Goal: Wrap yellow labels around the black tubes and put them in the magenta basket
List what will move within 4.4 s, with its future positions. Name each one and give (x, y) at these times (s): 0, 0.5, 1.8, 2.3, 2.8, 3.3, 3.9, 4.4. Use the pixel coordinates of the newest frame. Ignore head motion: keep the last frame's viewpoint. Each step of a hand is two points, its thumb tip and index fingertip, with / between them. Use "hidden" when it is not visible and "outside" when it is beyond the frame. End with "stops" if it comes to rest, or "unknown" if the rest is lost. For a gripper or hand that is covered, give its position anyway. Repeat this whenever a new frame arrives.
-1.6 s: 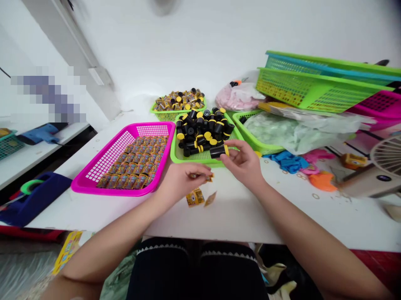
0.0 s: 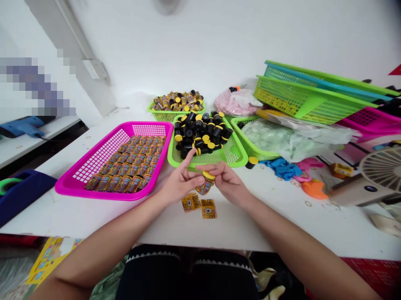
black tube with yellow cap: hidden hidden (200, 148) (242, 150) (236, 150) (222, 167) (220, 177) (214, 175)
yellow printed label: (209, 208) (209, 208) (209, 208) (212, 222) (215, 176) (203, 174) (200, 176) (193, 176)
left hand: (205, 179)/(191, 149) (202, 176)/(188, 145) (137, 131)/(134, 128) (220, 258)/(215, 227) (223, 183)/(212, 173) (207, 174)/(198, 168) (202, 168)/(197, 175) (210, 185)/(198, 164)
right hand: (219, 176)/(211, 177) (203, 185)/(200, 172) (194, 157)/(193, 150) (232, 148)/(234, 139) (234, 149)/(242, 143) (218, 173)/(220, 158) (218, 184)/(223, 172) (214, 177)/(213, 169)

